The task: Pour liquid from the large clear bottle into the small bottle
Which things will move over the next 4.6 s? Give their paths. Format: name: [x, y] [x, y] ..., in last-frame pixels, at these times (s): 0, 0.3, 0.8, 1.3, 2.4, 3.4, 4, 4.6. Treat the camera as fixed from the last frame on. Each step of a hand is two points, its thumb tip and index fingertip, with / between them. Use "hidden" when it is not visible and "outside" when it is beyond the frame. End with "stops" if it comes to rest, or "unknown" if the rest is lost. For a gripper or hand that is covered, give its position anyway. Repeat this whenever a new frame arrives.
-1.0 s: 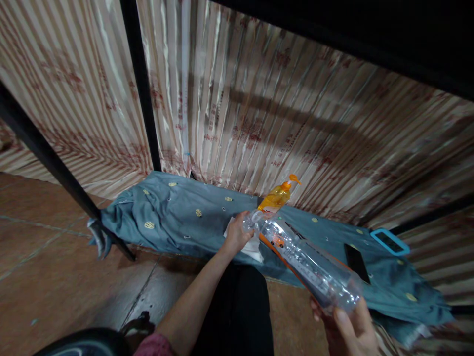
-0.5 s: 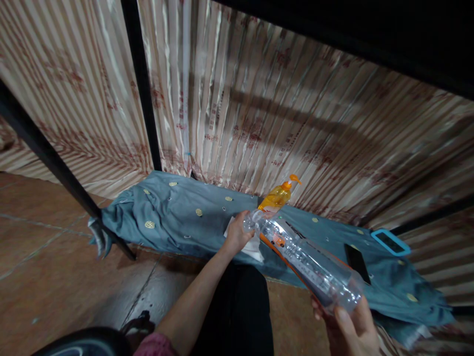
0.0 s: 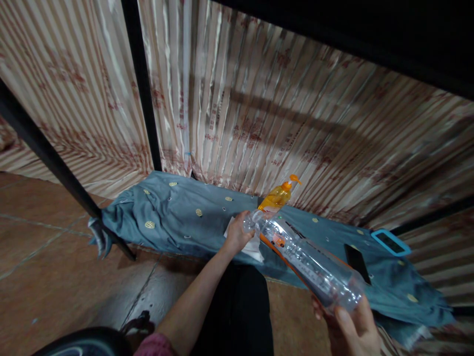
large clear bottle with orange label: [312, 262] [312, 262] [313, 262] [314, 260] [313, 259] [314, 256] stops
right hand: [333, 296]/[344, 274] [334, 296]/[344, 274] [335, 295]/[346, 274] [337, 293]/[348, 272] [338, 293]/[348, 272] [338, 288]/[352, 267] [340, 286]/[353, 263] [337, 284]/[353, 261]

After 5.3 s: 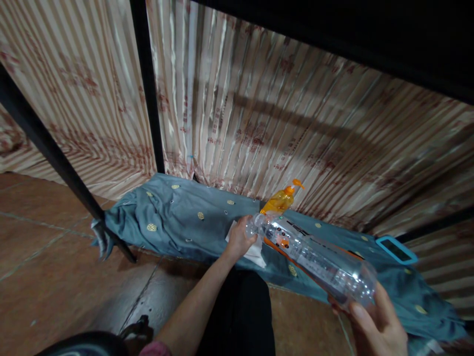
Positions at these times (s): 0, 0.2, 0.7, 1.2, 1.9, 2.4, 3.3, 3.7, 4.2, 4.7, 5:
large clear bottle with orange label: [318, 258] [318, 258] [318, 255] [318, 253] [317, 252] [315, 249] [314, 247] stops
right hand: [344, 291]/[359, 270] [346, 291]/[360, 269] [347, 288]/[362, 265] [349, 284]/[363, 260] [346, 285]/[363, 259] [345, 283]/[360, 254] [345, 281]/[362, 249] [345, 281]/[361, 249] [343, 279]/[360, 248] [343, 278]/[360, 246] [344, 277]/[360, 243]

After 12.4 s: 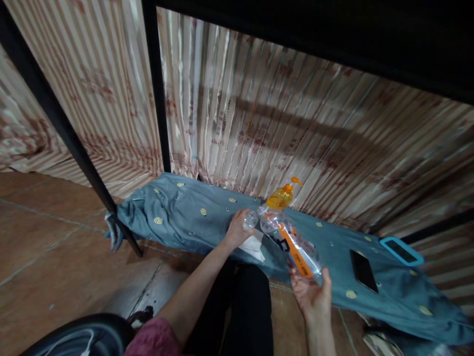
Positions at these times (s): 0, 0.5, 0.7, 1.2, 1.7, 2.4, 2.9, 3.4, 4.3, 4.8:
large clear bottle with orange label: [291, 244] [281, 248] [272, 245] [225, 240] [202, 215] [216, 228] [213, 238] [210, 239] [208, 227] [196, 195]
white bottle cap: [290, 246] [290, 246] [290, 246] [290, 246] [290, 246] [268, 251] [243, 238] [236, 236] [227, 220] [199, 178]
left hand: [251, 230]/[252, 212] [251, 231]/[248, 210] [249, 233]/[245, 210] [235, 257]/[226, 243] [214, 230]/[201, 221] [212, 244]/[206, 222] [206, 249]/[208, 226] [202, 249]/[208, 226] [205, 237]/[203, 215] [204, 206]/[190, 192]
right hand: [322, 267]/[304, 262] [304, 273]/[283, 267] [296, 271]/[275, 265] [251, 255]/[233, 257] [274, 250]/[281, 247] [263, 253]/[266, 245] [241, 251]/[243, 230] [238, 250]/[233, 237] [226, 229]/[232, 218] [261, 226]/[264, 214]

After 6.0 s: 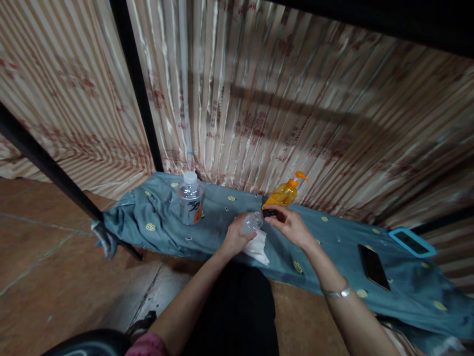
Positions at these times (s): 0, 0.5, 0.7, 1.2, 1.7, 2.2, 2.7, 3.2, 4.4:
small black cap: [268, 213] [258, 216] stops
right hand: [263, 219]/[261, 211] [256, 222]/[256, 219] [253, 221]/[256, 215] [253, 222]/[256, 217] [254, 223]/[255, 215] [253, 223]/[256, 217] [255, 222]/[258, 216] [254, 220]/[261, 216] [260, 219]/[265, 212]

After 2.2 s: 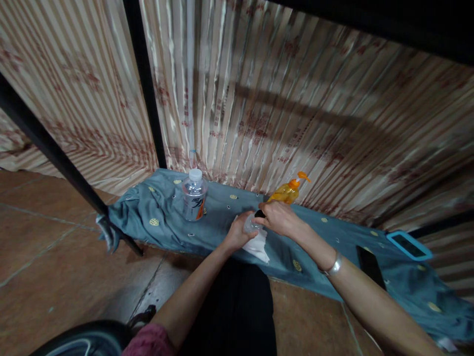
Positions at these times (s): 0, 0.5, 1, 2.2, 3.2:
white paper tissue: [256, 245] [256, 245] [256, 245] [256, 245] [279, 226]
right hand: [256, 221]/[259, 215] [257, 219]/[260, 214] [257, 218]/[263, 214] [262, 217]/[267, 211] [280, 222]/[280, 220]

